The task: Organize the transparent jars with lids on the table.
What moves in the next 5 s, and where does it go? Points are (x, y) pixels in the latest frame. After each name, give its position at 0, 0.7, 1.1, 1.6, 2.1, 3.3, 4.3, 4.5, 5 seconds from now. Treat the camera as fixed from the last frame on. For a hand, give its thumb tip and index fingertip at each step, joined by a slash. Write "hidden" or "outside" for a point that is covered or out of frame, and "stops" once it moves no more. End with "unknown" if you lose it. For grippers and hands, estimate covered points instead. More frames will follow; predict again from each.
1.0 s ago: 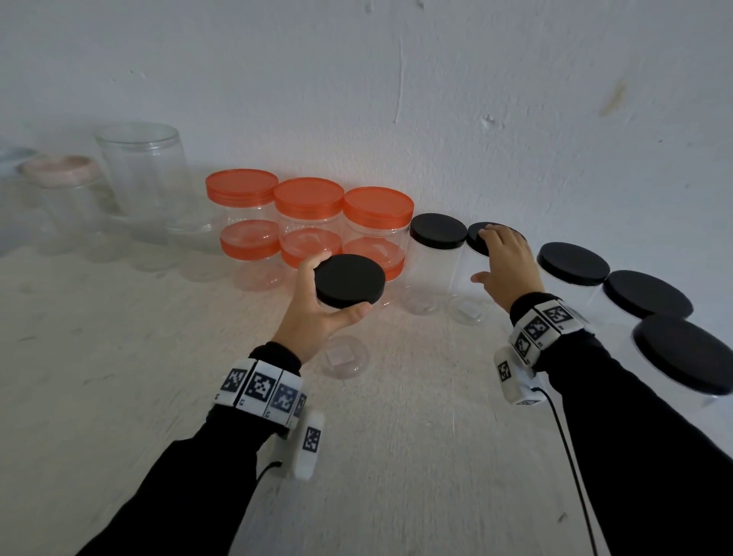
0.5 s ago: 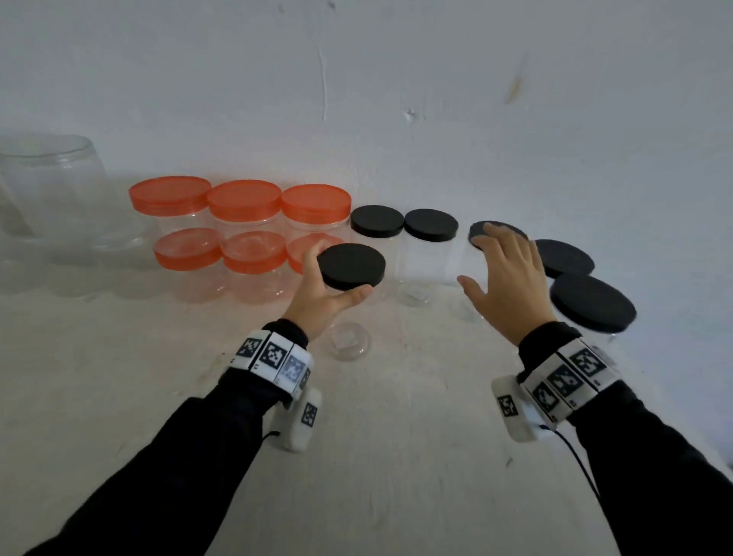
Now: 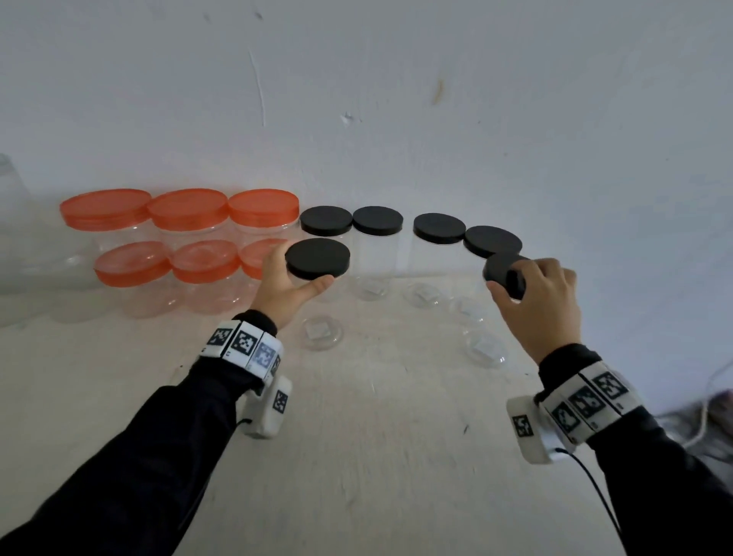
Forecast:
clear jar with black lid: (320, 293) (325, 287) (326, 283) (325, 281) (327, 276) stops
clear jar with black lid: (499, 310) (382, 289) (379, 282) stops
clear jar with black lid: (482, 272) (482, 272) (482, 272) (482, 272) (482, 272) (447, 309) stops
clear jar with black lid: (433, 259) (433, 259) (433, 259) (433, 259) (433, 259) (433, 259) (423, 247) (421, 247) (425, 241)
left hand: (338, 276)/(304, 244) (332, 269)/(303, 238) (332, 266)/(303, 236) (329, 265)/(302, 231) (351, 258)/(332, 219) (368, 257)/(369, 238) (370, 258)/(370, 242) (369, 259)/(369, 241) (369, 253)/(369, 227)
right hand: (493, 284)/(512, 276) (377, 287)/(387, 251) (377, 278)/(383, 243) (376, 280)/(381, 244) (380, 285)/(385, 233) (461, 248)/(463, 223) (427, 234)/(424, 211) (426, 232)/(424, 209) (454, 290)/(440, 248)

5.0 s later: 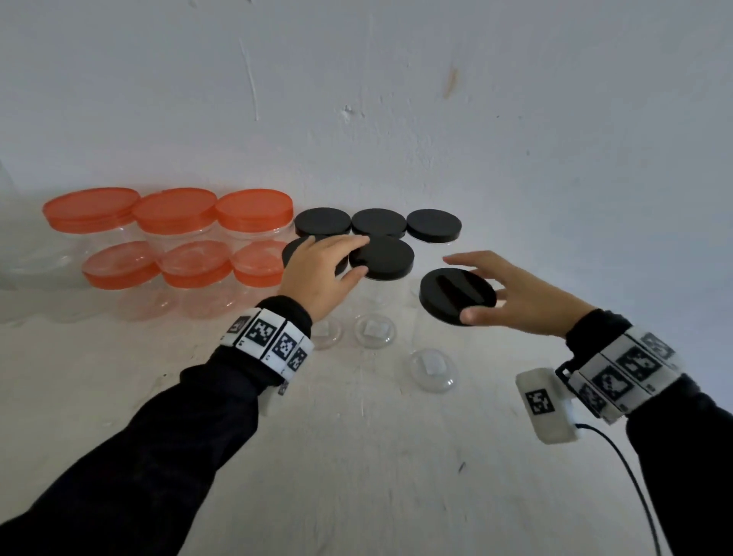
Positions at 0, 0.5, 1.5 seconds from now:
clear jar with black lid: (446, 331) (451, 301) (438, 292)
left hand: (363, 265)/(365, 235) (324, 296)/(270, 244) (326, 305)/(294, 271)
right hand: (453, 316)/(441, 263) (442, 303)/(478, 268) (429, 294)/(454, 262)

